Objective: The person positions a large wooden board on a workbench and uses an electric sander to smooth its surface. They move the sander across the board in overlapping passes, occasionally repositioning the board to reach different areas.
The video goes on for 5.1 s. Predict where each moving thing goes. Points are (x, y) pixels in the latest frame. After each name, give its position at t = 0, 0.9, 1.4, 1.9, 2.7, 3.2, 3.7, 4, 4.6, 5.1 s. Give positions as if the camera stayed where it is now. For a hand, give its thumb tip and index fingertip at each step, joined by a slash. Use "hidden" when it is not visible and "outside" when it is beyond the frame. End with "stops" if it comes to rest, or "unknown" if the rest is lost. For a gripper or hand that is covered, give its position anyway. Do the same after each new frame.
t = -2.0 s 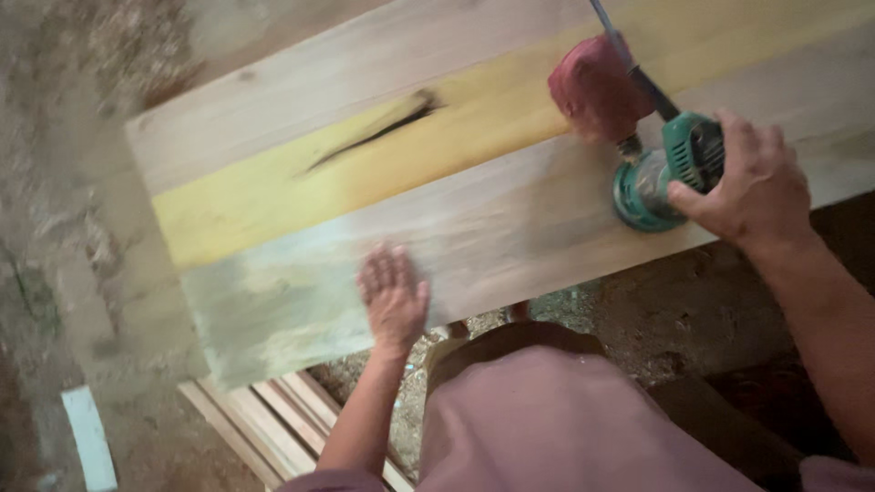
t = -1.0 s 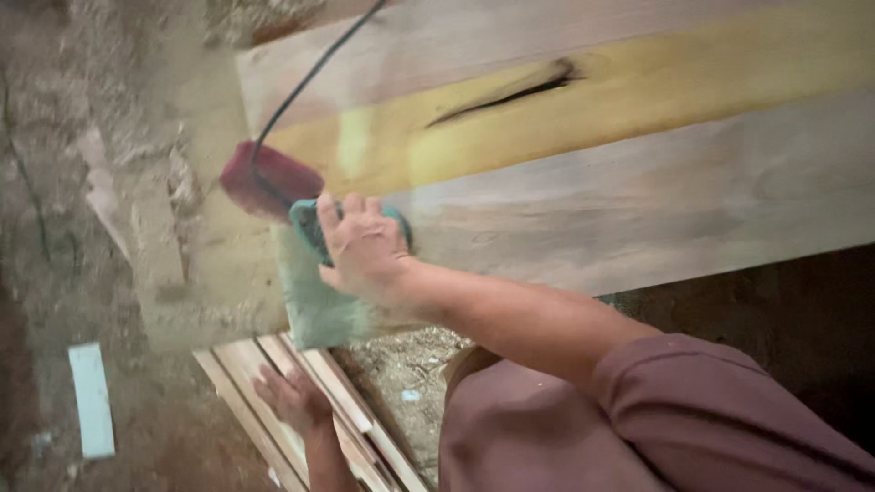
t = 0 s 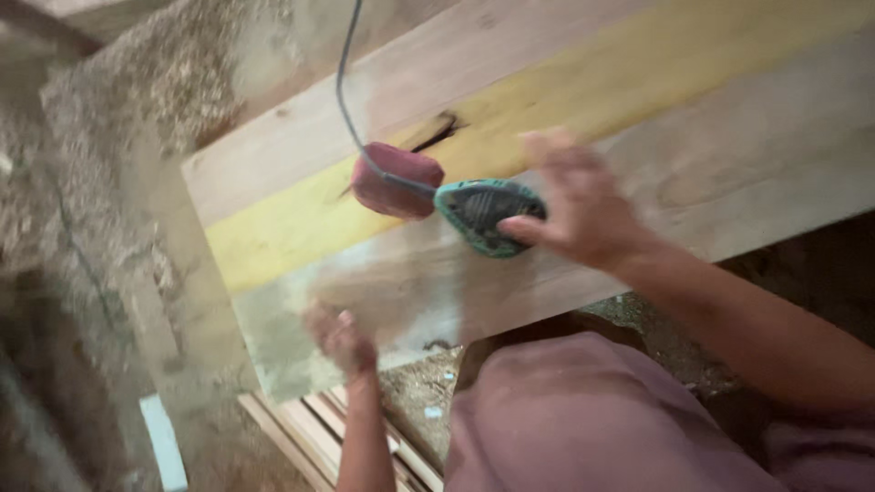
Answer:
teal electric sander with red dust bag: (479, 215) (522, 196) (433, 206) (347, 216) (619, 112) (713, 60) (661, 123) (666, 159) (456, 259) (391, 261)
left hand: (344, 313)/(324, 299) (455, 359)/(431, 326) (357, 316)/(328, 309) (335, 333)/(311, 320) (358, 309)/(320, 301) (392, 256)/(352, 238) (373, 292)/(350, 274) (413, 382)/(389, 360) (458, 403)/(458, 389) (437, 396)/(439, 379)
right hand: (504, 231)/(529, 134) (541, 224)/(534, 157) unknown

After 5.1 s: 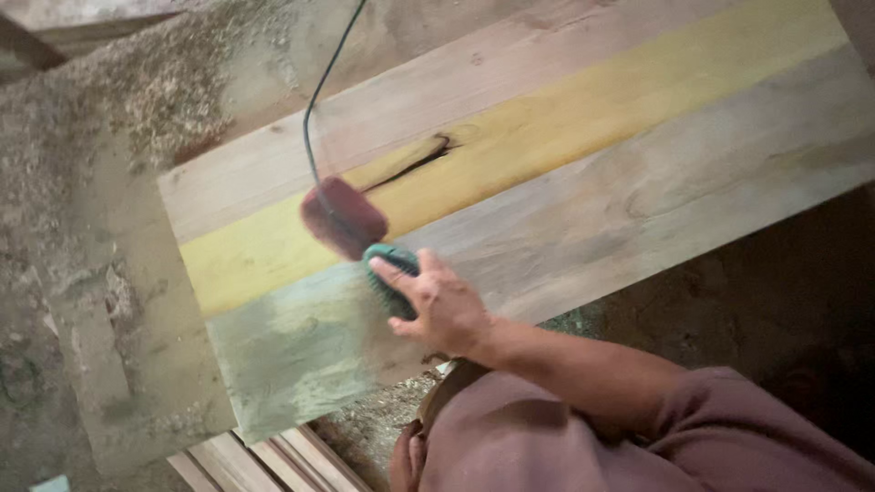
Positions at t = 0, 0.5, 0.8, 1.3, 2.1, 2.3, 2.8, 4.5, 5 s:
teal electric sander with red dust bag: (387, 273) (592, 144) (705, 91) (679, 83) (638, 71) (708, 49) (864, 16) hidden (537, 49)
left hand: (418, 430)/(418, 413) (433, 392)/(436, 375) (442, 317)/(431, 292) (469, 225)/(439, 191) (456, 207)/(430, 179) (451, 213)/(423, 183) (448, 196)/(405, 187) (472, 216)/(427, 205) (473, 206)/(432, 198)
right hand: (395, 323)/(376, 257) (584, 181)/(601, 109) (705, 112)/(748, 27) unknown

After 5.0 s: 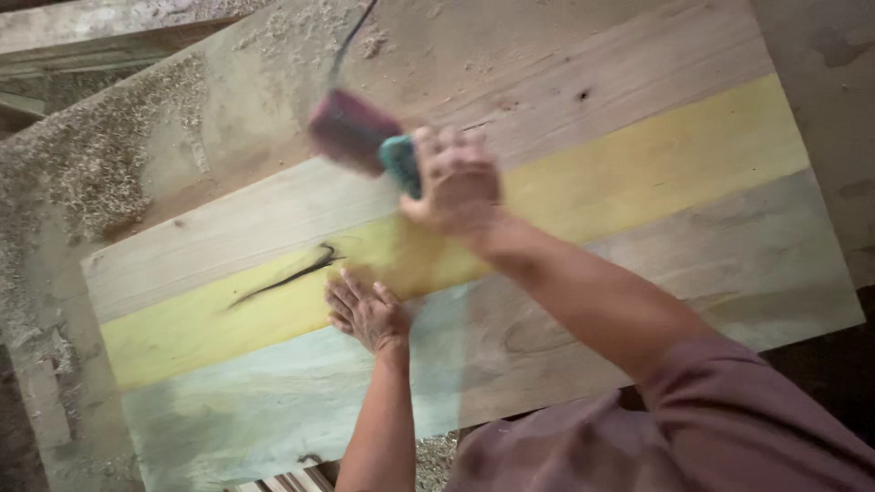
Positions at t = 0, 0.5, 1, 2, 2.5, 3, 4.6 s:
teal electric sander with red dust bag: (402, 164) (543, 76) (680, 21) (524, 48) (620, 45) (712, 42) (723, 44)
left hand: (379, 284)/(340, 272) (374, 288)/(337, 279) (377, 302)/(339, 292) (365, 300)/(329, 288) stops
right hand: (409, 203)/(428, 132) (537, 85)/(574, 22) outside (515, 66)/outside unknown

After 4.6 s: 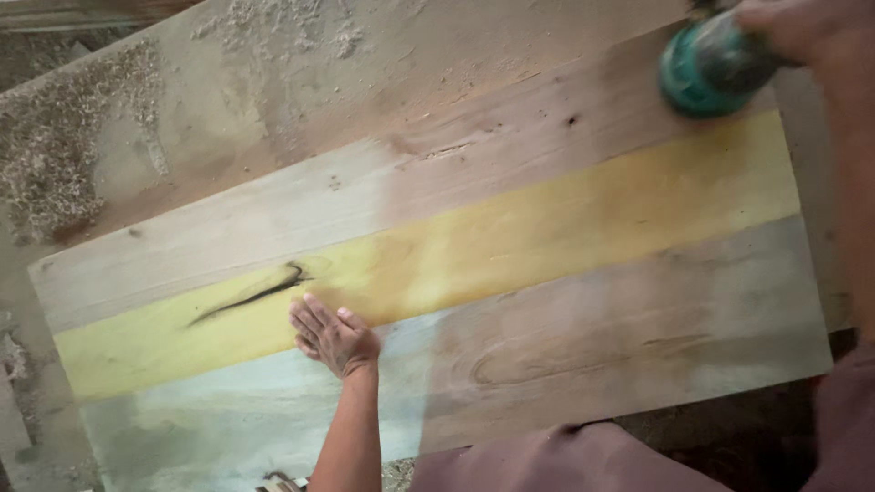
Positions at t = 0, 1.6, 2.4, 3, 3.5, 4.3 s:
teal electric sander with red dust bag: (725, 57) (515, 102) (521, 65) (384, 146) (552, 94) (411, 180)
left hand: (342, 309)/(303, 296) (384, 286)/(340, 275) (256, 344)/(215, 340) (255, 340)/(214, 334) (259, 338)/(218, 334) (264, 331)/(222, 327)
right hand: (725, 30)/outside (510, 96)/(549, 14) (500, 28)/outside (374, 145)/(389, 74) (542, 83)/(579, 16) (401, 154)/(408, 79)

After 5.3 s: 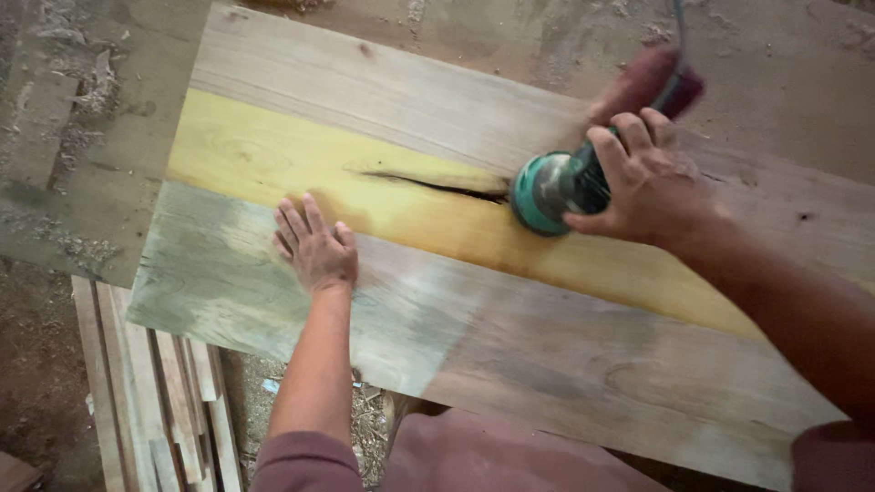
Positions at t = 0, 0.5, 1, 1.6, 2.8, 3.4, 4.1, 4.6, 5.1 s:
teal electric sander with red dust bag: (574, 180) (618, 141) (626, 117) (724, 151) (662, 119) (666, 116) (365, 33) hidden hidden
left hand: (340, 224)/(302, 193) (341, 224)/(303, 194) (329, 222)/(290, 190) (337, 230)/(298, 198) (253, 224)/(210, 194) (231, 229)/(178, 206) (246, 197)/(212, 183) (249, 200)/(212, 184) (240, 196)/(204, 180)
right hand: (574, 227)/(599, 132) (611, 171)/(661, 94) (611, 140)/(662, 72) (717, 182)/(765, 133) (650, 136)/(679, 99) (659, 124)/(677, 106) (358, 27)/outside unknown

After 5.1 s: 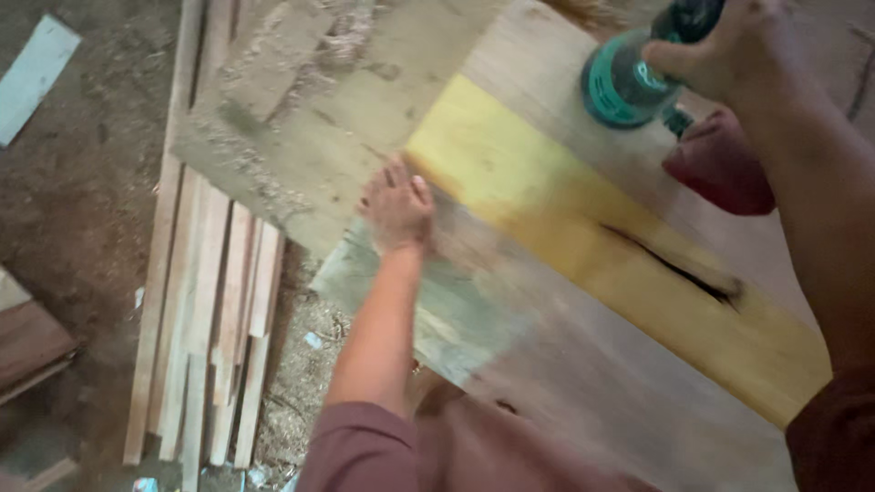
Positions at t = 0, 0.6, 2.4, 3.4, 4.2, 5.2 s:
teal electric sander with red dust bag: hidden outside hidden outside (745, 212) (496, 63)
left hand: (419, 177)/(389, 148) (383, 169)/(338, 147) (431, 198)/(384, 173) (380, 173)/(336, 147) (410, 181)/(365, 157) (431, 196)/(388, 170)

